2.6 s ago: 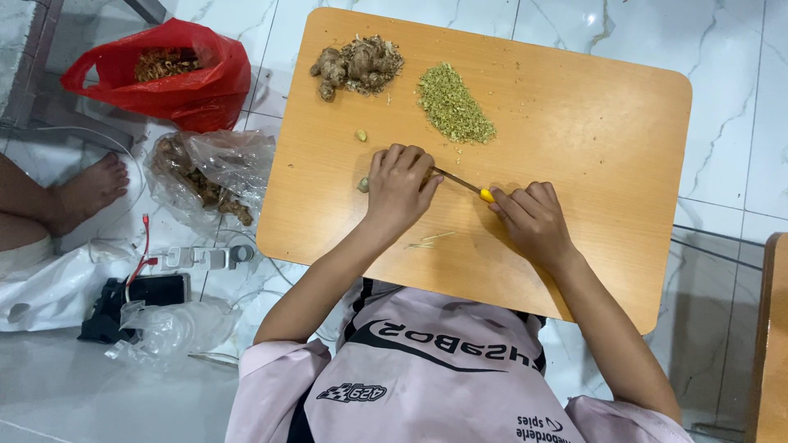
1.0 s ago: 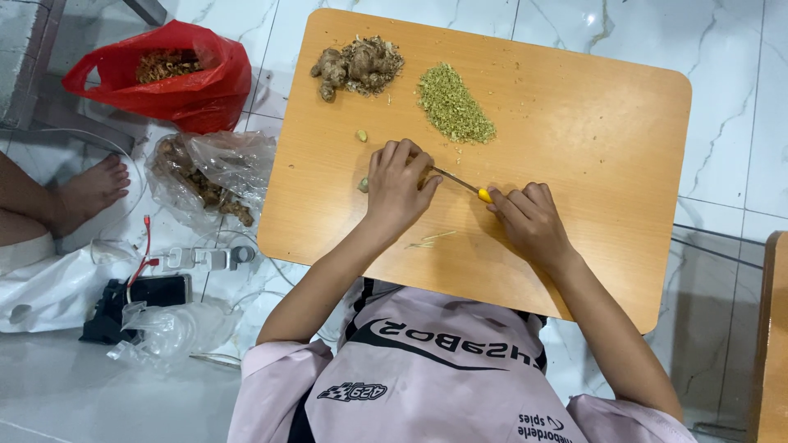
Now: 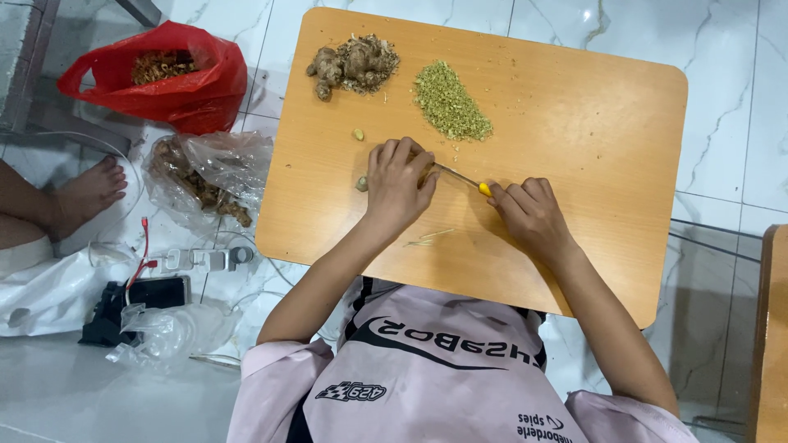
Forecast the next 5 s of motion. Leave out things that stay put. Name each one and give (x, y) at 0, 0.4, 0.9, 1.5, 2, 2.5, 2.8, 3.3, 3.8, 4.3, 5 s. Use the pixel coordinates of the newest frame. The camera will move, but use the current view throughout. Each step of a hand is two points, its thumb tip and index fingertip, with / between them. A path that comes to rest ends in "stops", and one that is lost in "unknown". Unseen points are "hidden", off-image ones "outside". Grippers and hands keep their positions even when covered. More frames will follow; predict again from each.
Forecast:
thin ginger strips: (426, 174) (426, 171) (454, 151) stops
left hand: (433, 175)/(430, 162) (438, 175)/(431, 162) (437, 175)/(434, 142) (437, 175)/(433, 154) (437, 176)/(432, 164) (437, 172)/(435, 165) (437, 172)/(434, 157) (437, 173)/(431, 164) (435, 172)/(429, 167) (440, 174)/(426, 160) (434, 184)/(441, 178)

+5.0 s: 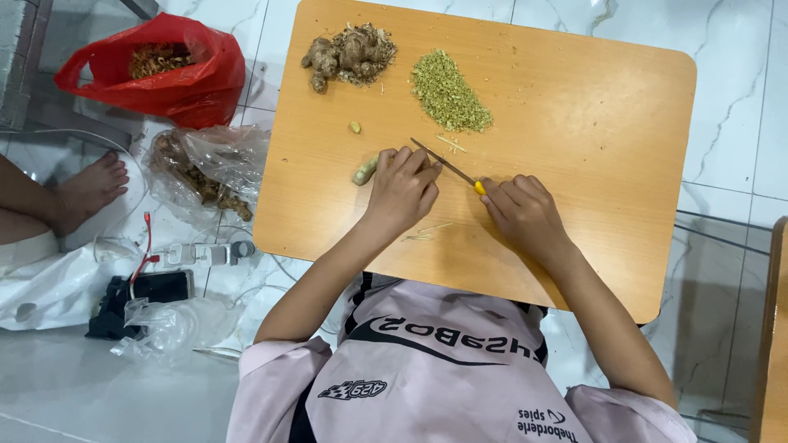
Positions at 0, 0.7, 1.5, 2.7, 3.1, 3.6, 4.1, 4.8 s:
yellow-handled knife: (469, 181) (479, 185) (471, 182) (471, 180) (475, 181) (489, 168) (511, 157) (510, 158)
left hand: (432, 178)/(439, 171) (432, 184)/(438, 169) (427, 182)/(436, 175) (421, 169)/(434, 163) (423, 175)/(436, 165) (432, 170)/(434, 164) (441, 148)/(447, 141) (443, 139)/(440, 137)
right hand: (482, 192)/(479, 181) (496, 197)/(494, 185) (487, 196)/(486, 186) (486, 193)/(482, 180) (490, 198)/(487, 184) (500, 188)/(503, 171) (520, 175)/(524, 160) (521, 175)/(524, 161)

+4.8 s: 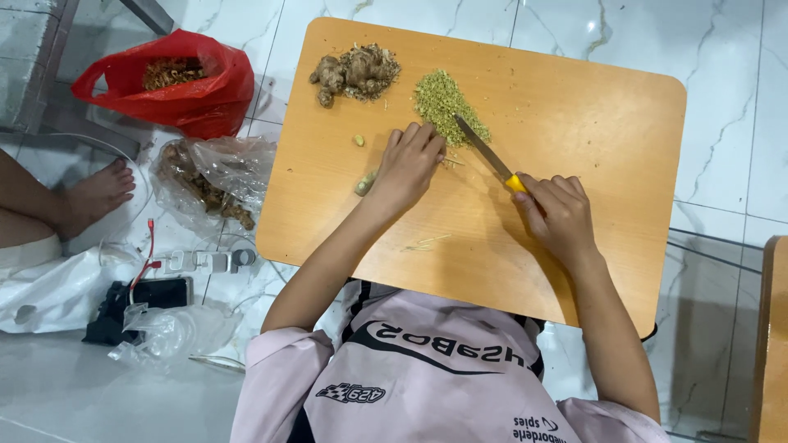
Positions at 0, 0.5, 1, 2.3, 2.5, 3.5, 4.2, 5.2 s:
yellow-handled knife: (505, 174) (496, 182) (494, 182) (498, 173) (496, 173) (486, 184) stops
thin ginger strips: (448, 160) (427, 133) (422, 134) (425, 175) (426, 175) (428, 178) (430, 177) hidden
left hand: (440, 156)/(438, 154) (423, 137)/(429, 130) (424, 133)/(431, 128) (421, 168)/(421, 164) (423, 178)/(424, 168) (407, 163)/(420, 169) (413, 167)/(433, 152) (434, 178)/(441, 161)
right hand: (515, 190)/(518, 177) (508, 195)/(509, 183) (507, 194)/(508, 185) (512, 187)/(512, 176) (510, 187)/(512, 176) (500, 191)/(503, 188) stops

